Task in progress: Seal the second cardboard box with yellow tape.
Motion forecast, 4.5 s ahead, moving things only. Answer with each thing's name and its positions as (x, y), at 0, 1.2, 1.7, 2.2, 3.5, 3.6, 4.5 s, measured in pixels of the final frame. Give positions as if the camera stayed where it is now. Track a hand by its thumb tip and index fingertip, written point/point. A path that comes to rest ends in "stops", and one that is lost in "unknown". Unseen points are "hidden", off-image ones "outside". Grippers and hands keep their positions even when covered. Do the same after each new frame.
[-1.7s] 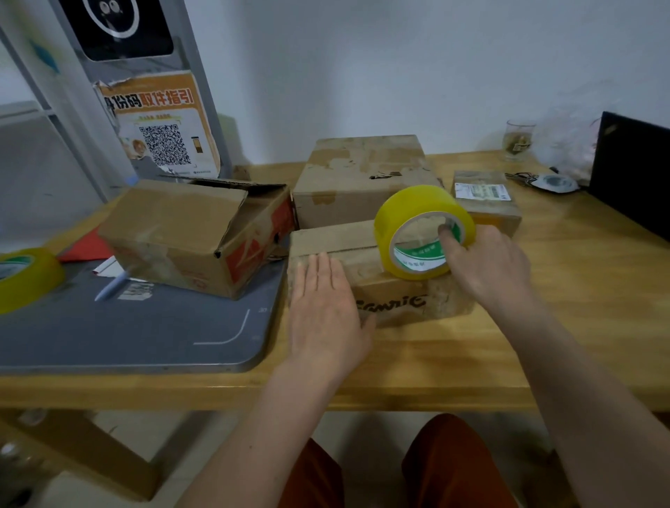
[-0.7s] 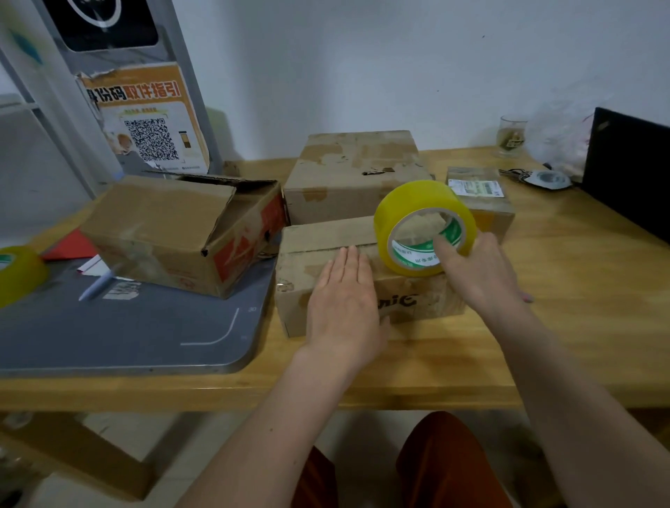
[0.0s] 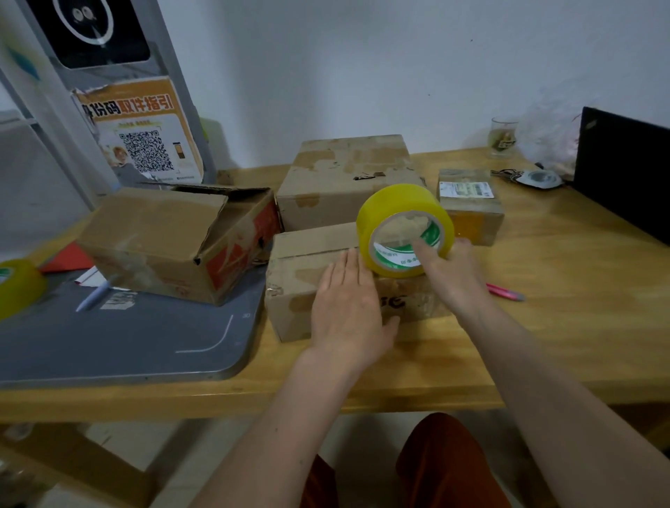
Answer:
yellow tape roll: (404, 230) (447, 224) (459, 224) (497, 239) (473, 233) (467, 217) (355, 73)
cardboard box with black lettering: (358, 281) (358, 281) (358, 281) (358, 281) (348, 265) (344, 260) (347, 251)
left hand: (401, 302)/(360, 238) (396, 270)/(393, 234) (396, 269)/(387, 232) (414, 282)/(400, 233) (342, 288)/(304, 226) (335, 283)/(295, 223) (357, 166)/(289, 95)
right hand: (412, 233)/(410, 246) (453, 232)/(447, 236) (469, 224)/(463, 224) (500, 238)/(498, 235) (451, 253)/(460, 248) (441, 240)/(452, 229) (388, 87)/(390, 111)

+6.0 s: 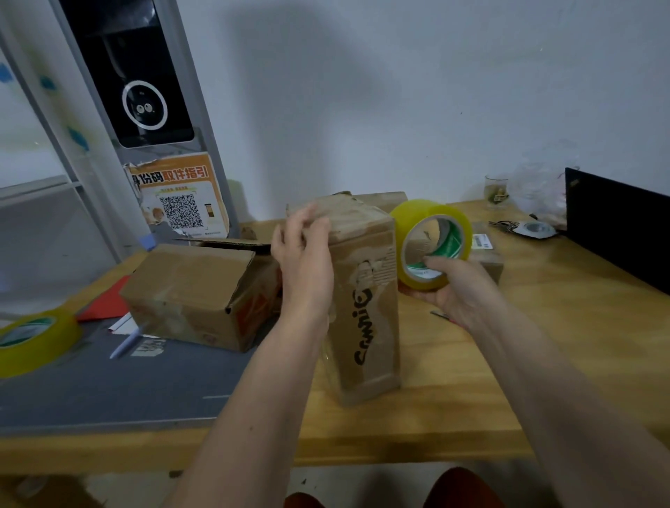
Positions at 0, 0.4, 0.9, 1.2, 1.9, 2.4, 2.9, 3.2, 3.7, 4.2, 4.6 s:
yellow tape roll: (431, 244) (427, 201) (325, 303) (325, 309) (386, 292) (376, 295) (424, 285) (415, 286) (407, 288) (443, 280) (468, 275)
cardboard box with black lettering: (352, 300) (370, 267) (384, 333) (385, 331) (377, 333) stops
left hand: (332, 209)/(330, 200) (311, 255)/(312, 236) (282, 317)/(289, 302) (324, 334)/(277, 291) (352, 346)/(297, 288) (376, 355)/(337, 290) (375, 353)/(333, 292) (399, 360)/(354, 289) (406, 339)/(368, 287) (420, 342)/(376, 281) (432, 335)/(392, 275)
right hand: (419, 263)/(419, 248) (410, 229)/(406, 221) (345, 295)/(348, 291) (343, 302)/(347, 292) (394, 287)/(399, 280) (376, 295)/(386, 283) (433, 275)/(434, 271) (416, 287)/(424, 279) (416, 281)/(416, 290) (441, 280)/(446, 286) (475, 270)/(470, 276)

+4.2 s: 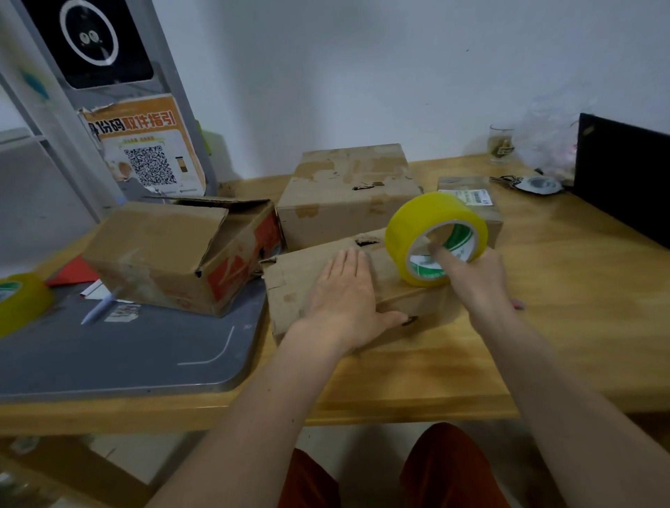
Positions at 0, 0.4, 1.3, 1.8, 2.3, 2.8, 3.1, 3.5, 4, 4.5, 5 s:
yellow tape roll: (435, 239) (464, 233) (497, 241) (497, 243) (496, 253) (484, 207) (403, 82) (400, 66) (430, 94) (463, 119) (449, 195)
cardboard box with black lettering: (361, 294) (361, 294) (361, 294) (364, 290) (366, 284) (354, 278) (375, 258) (364, 265) (354, 267) (354, 272) (349, 271)
left hand: (407, 305)/(362, 240) (420, 298)/(379, 233) (433, 305)/(393, 234) (463, 286)/(437, 225) (418, 303)/(371, 237) (380, 283)/(315, 234) (440, 190)/(345, 124) (397, 174)/(360, 160) (387, 177)/(349, 162) (386, 177)/(332, 119) (313, 157)/(301, 191)
right hand: (432, 239)/(438, 245) (471, 228)/(466, 234) (517, 237)/(508, 234) (469, 258)/(461, 255) (474, 268)/(475, 267) (466, 230)/(451, 224) (437, 88)/(425, 107) (437, 50)/(438, 83) (430, 112)/(432, 111) (461, 123)/(462, 131) (420, 220)/(415, 221)

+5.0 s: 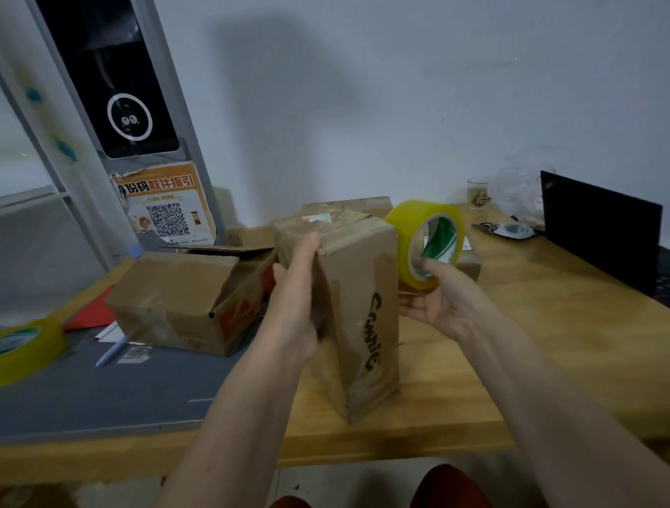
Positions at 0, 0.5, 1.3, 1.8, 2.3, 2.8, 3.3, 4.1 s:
yellow tape roll: (426, 244) (398, 262) (416, 297) (409, 275) (415, 273) (411, 270) (410, 271) (380, 259)
cardboard box with black lettering: (345, 309) (343, 321) (377, 333) stops
pink utility knife: (449, 323) (449, 323) (449, 323) (449, 323) (453, 323) (484, 327) (472, 334) (460, 338)
left hand: (316, 221)/(304, 243) (362, 373)/(338, 342) (431, 358)/(397, 268) (434, 287)/(380, 239) (434, 284)/(383, 243) (422, 280)/(375, 244) (428, 281)/(375, 242) (399, 264)/(348, 244)
right hand: (404, 265)/(400, 266) (395, 250)/(395, 254) (401, 291)/(400, 286) (403, 248)/(398, 253) (466, 327)/(470, 319) (502, 345)/(485, 328) (475, 330)/(455, 320) (469, 337)/(462, 318)

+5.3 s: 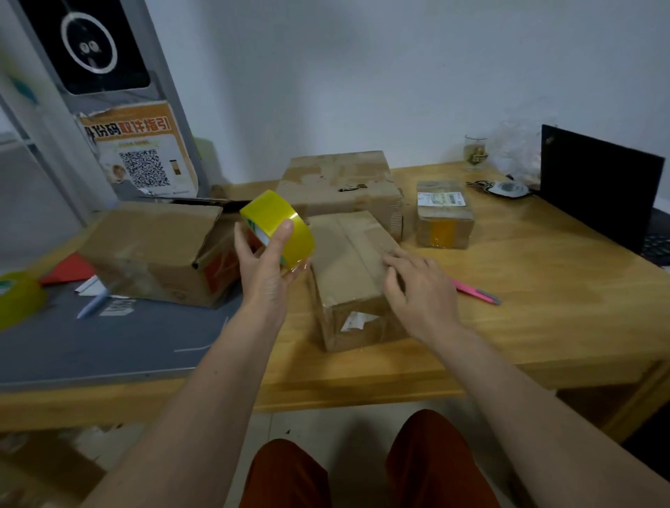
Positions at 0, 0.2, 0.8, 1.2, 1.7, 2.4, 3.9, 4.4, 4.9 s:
yellow tape roll: (277, 229) (267, 238) (287, 202) (323, 176) (271, 203) (282, 218) (299, 212) (318, 207) (396, 207)
cardboard box with black lettering: (358, 279) (360, 280) (363, 282) (387, 278) (375, 271) (366, 297) (360, 310) (344, 315) (344, 315)
left hand: (291, 223)/(244, 221) (275, 227)/(254, 224) (287, 184)/(304, 188) (332, 155)/(336, 165) (269, 192)/(274, 192) (278, 208)/(280, 206) (315, 209)/(273, 191) (328, 195)/(330, 195) (373, 235)/(377, 232)
right hand: (388, 265)/(383, 255) (394, 263)/(395, 245) (406, 277)/(393, 270) (373, 255)/(395, 218) (413, 234)/(428, 217) (429, 264)/(420, 264) (402, 276)/(392, 284) (383, 246)/(394, 231) (403, 196)/(402, 188)

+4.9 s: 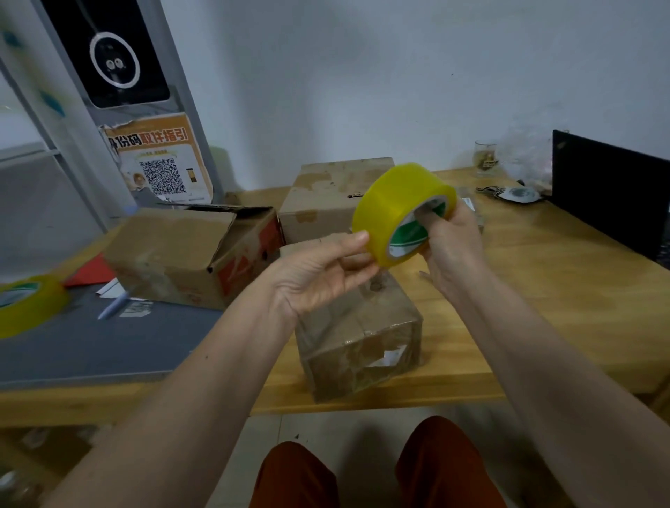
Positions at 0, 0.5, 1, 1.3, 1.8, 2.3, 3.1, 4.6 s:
yellow tape roll: (403, 214) (398, 224) (397, 248) (383, 267) (366, 268) (319, 257) (394, 235) (376, 247)
cardboard box with black lettering: (354, 319) (354, 319) (354, 319) (354, 319) (335, 306) (348, 282) (336, 271) (371, 290)
left hand: (381, 241)/(385, 238) (363, 259)/(368, 258) (344, 267)/(352, 277) (325, 279)/(333, 291) (308, 287)/(320, 306) (272, 269)/(289, 274) (359, 250)/(365, 265) (309, 272)/(309, 299)
right hand: (411, 203)/(410, 195) (403, 225)/(406, 202) (396, 240)/(390, 249) (384, 261)/(391, 265) (374, 258)/(380, 251) (333, 260)/(345, 257) (394, 223)/(416, 228) (394, 237)/(392, 225)

